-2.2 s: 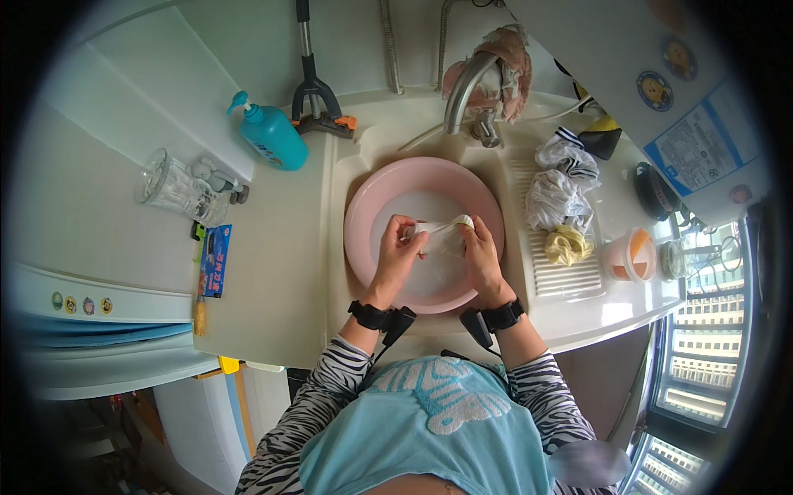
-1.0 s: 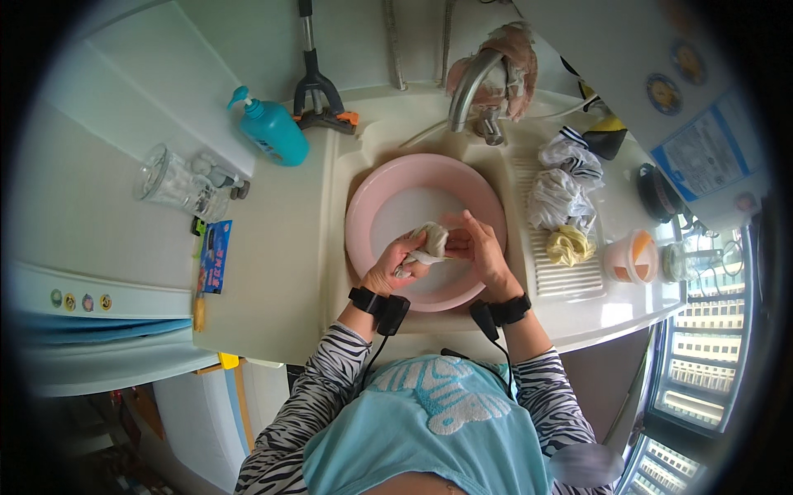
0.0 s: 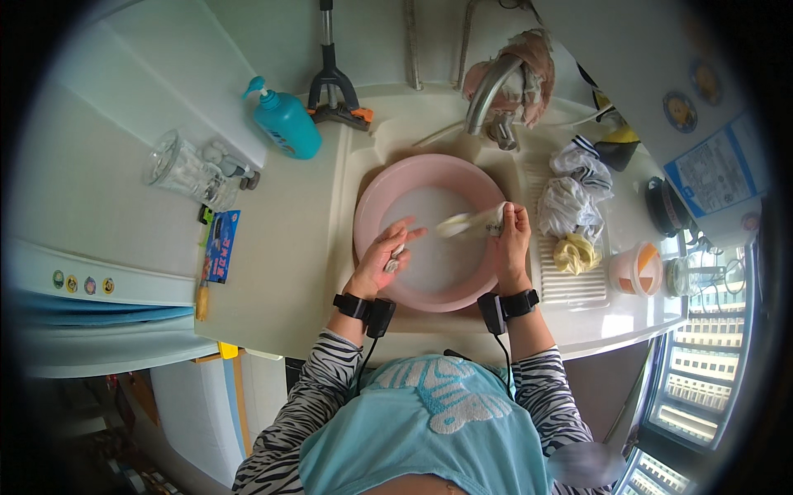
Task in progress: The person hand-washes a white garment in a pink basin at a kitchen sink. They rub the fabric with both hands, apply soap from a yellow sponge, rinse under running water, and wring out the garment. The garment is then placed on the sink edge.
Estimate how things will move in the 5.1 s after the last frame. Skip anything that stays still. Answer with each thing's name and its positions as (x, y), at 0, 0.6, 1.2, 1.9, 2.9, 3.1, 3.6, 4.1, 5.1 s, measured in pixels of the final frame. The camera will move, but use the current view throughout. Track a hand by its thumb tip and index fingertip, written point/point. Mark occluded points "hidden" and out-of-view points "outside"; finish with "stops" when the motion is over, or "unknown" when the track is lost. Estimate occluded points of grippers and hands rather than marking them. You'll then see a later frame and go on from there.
small white sock with yellow-green patches: (468, 223) (452, 242) (452, 242) (452, 242) (452, 242) (452, 242) (423, 234) (404, 228) (427, 212)
small white sock with yellow-green patches: (394, 259) (440, 229) (441, 235) (449, 232) (446, 204) (458, 219) (461, 229) (441, 248) (424, 244)
left hand: (397, 235)/(403, 228) (412, 227)/(415, 222) (430, 236)/(434, 231) (439, 237)/(435, 214) (423, 205)/(416, 191) (417, 217)/(410, 215) (438, 252)/(434, 247) (416, 254)/(412, 252) (414, 240)/(416, 240)
right hand: (505, 207)/(499, 211) (470, 220)/(465, 226) (456, 230)/(452, 235) (461, 243)/(473, 223) (482, 194)/(483, 202) (473, 203)/(478, 207) (457, 235)/(462, 226) (445, 244)/(451, 247) (428, 248)/(436, 241)

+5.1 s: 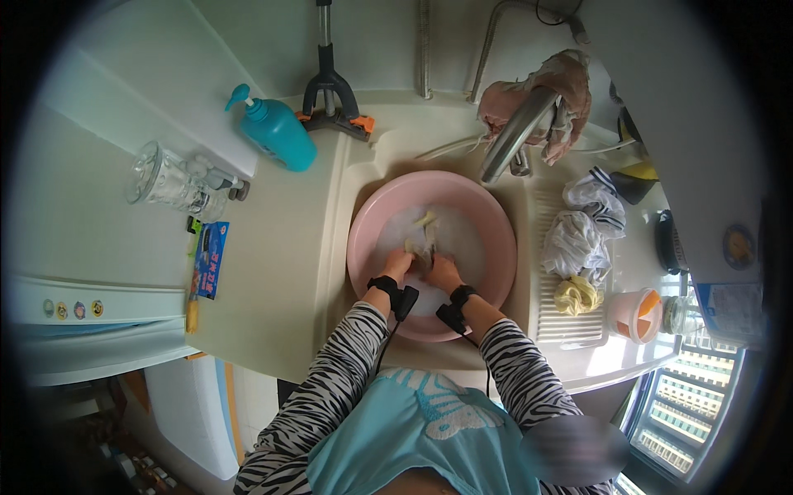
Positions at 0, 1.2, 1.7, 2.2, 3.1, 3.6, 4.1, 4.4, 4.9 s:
small white sock with yellow-green patches: (421, 259) (431, 258) (412, 266) (431, 266) (459, 249) hidden hidden hidden (445, 248)
orange-yellow soap bar: (648, 312) (648, 312) (648, 312) (641, 307) (448, 270) (422, 242) (423, 250) (428, 245) (463, 254)
left hand: (411, 253)/(413, 253) (419, 257)/(418, 253) (398, 250)/(418, 246) (420, 266)/(442, 238) (427, 254)/(454, 241) (411, 245)/(436, 236) (414, 246)/(438, 236) (411, 246)/(440, 235) (400, 236)/(429, 230)
right hand: (425, 264)/(434, 257) (449, 252)/(450, 248) (424, 276)/(425, 268) (646, 309)/(654, 303) (436, 292)/(471, 253) (406, 258)/(437, 225) (412, 252)/(445, 222) (412, 253)/(447, 222) (450, 234)/(458, 231)

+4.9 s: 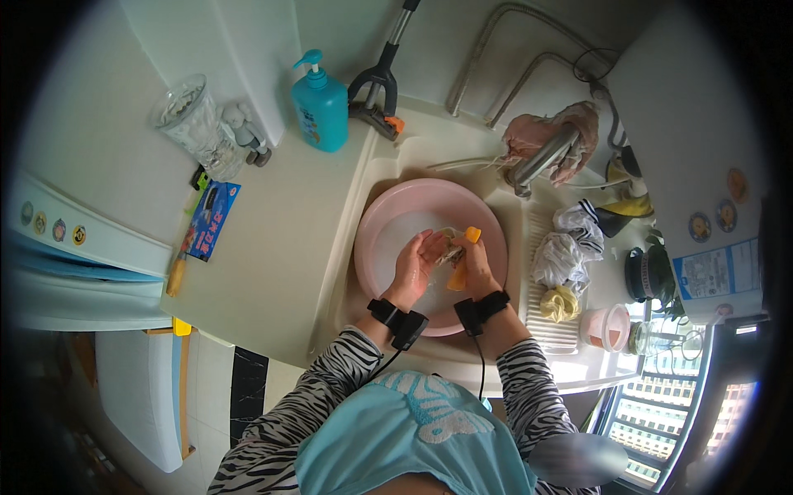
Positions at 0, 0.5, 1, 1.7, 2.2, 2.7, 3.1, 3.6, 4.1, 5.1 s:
small white sock with yellow-green patches: (449, 249) (432, 262) hidden hidden (432, 259) (412, 261) (420, 254) (431, 246) (429, 268) (424, 263)
orange-yellow soap bar: (465, 256) (461, 256) (425, 252) (429, 248) (476, 244) (443, 255) (427, 257) (423, 262) (434, 250) (467, 262)
left hand: (412, 231)/(436, 230) (423, 238)/(438, 234) (418, 240)/(440, 233) (425, 245)/(445, 240) (421, 240)/(440, 232) (407, 234)/(417, 237) (410, 233)/(426, 230) (415, 233)/(433, 224) (416, 240)/(434, 236) (420, 240)/(431, 239)
right hand: (454, 237)/(459, 237) (436, 240)/(451, 237) (417, 251)/(443, 234) (421, 249)/(448, 225) (464, 228)/(484, 221) (448, 255)/(463, 233) (421, 273)/(436, 239) (417, 258)/(430, 237) (418, 257)/(427, 244) (428, 265)/(429, 250)

